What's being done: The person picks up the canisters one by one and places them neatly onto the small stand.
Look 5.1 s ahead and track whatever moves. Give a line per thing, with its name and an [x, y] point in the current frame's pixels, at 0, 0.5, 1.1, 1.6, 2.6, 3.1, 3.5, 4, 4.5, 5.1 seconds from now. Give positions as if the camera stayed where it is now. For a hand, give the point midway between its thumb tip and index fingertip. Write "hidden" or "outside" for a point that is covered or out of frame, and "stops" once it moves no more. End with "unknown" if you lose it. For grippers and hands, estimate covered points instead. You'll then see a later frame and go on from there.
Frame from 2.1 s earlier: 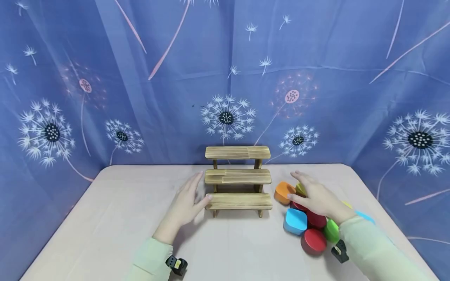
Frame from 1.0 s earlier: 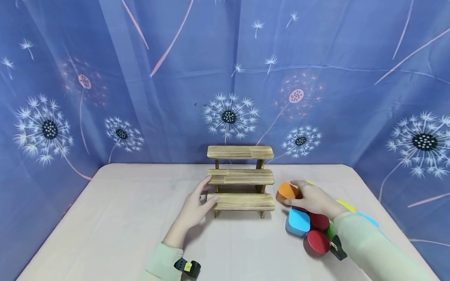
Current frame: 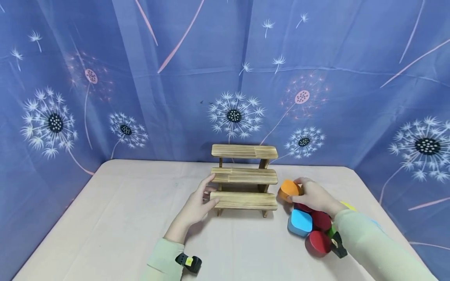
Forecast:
orange square canister: [289, 190] [295, 180] [292, 162] [287, 153] [262, 147] [251, 145] [242, 143] [233, 143] [226, 143] [223, 146]
right hand: [293, 189] [299, 178] [296, 160] [291, 151] [266, 144] [255, 141] [246, 139] [237, 138] [230, 139] [227, 141]

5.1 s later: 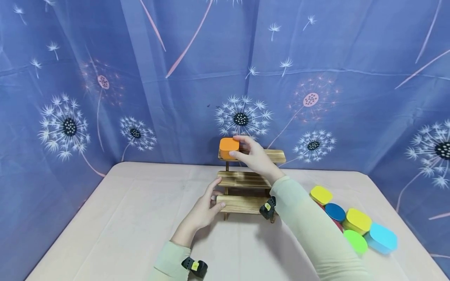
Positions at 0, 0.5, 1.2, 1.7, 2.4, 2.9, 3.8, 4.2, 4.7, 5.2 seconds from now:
right hand: [234, 144] [235, 145] [235, 146] [235, 147] [248, 157] [265, 164] [297, 172] [308, 176] [317, 179] [322, 186]

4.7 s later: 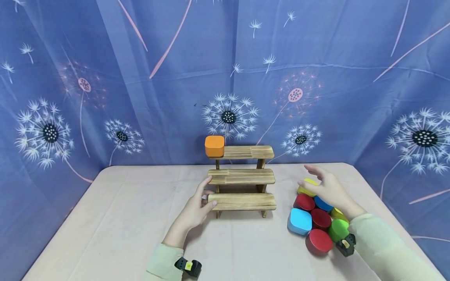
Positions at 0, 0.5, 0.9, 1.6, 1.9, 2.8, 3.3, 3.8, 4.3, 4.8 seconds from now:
yellow square canister: [308, 188] [308, 188] [308, 188] [307, 187] [308, 187] [307, 180] [304, 176] [302, 174] [300, 171] [293, 164]
right hand: [304, 173] [309, 179] [311, 183] [313, 187] [315, 189] [314, 178] [310, 175] [308, 174] [306, 168] [298, 160]

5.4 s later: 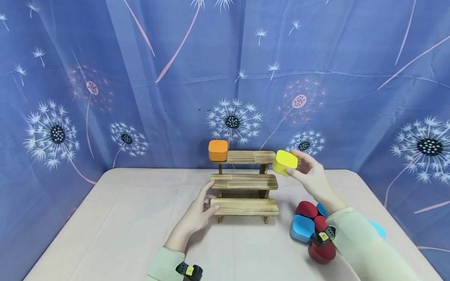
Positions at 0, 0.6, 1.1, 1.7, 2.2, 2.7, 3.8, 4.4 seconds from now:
yellow square canister: [285, 163] [274, 158] [266, 155] [254, 152] [248, 150] [243, 150] [242, 151] [239, 150]
right hand: [291, 159] [280, 154] [271, 151] [261, 148] [254, 146] [249, 145] [249, 149] [247, 149]

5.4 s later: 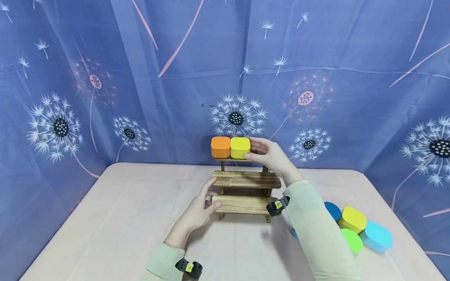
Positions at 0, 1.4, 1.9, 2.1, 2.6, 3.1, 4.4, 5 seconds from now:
right hand: [249, 147] [278, 157] [290, 167] [295, 171] [303, 181] [318, 187] [348, 199] [350, 208]

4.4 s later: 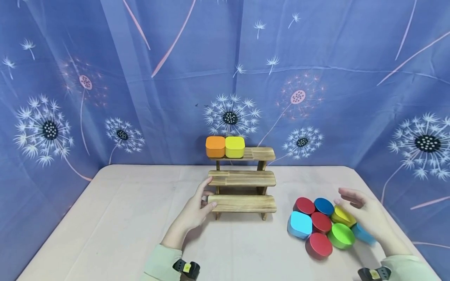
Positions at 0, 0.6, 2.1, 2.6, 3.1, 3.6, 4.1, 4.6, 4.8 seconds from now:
yellow square canister: [344, 215] [344, 215] [345, 213] [345, 210] [347, 201] [339, 191] [328, 188] [320, 184] [316, 183]
right hand: [340, 195] [342, 204] [349, 212] [348, 207] [352, 198] [346, 189] [334, 184] [327, 181] [323, 179]

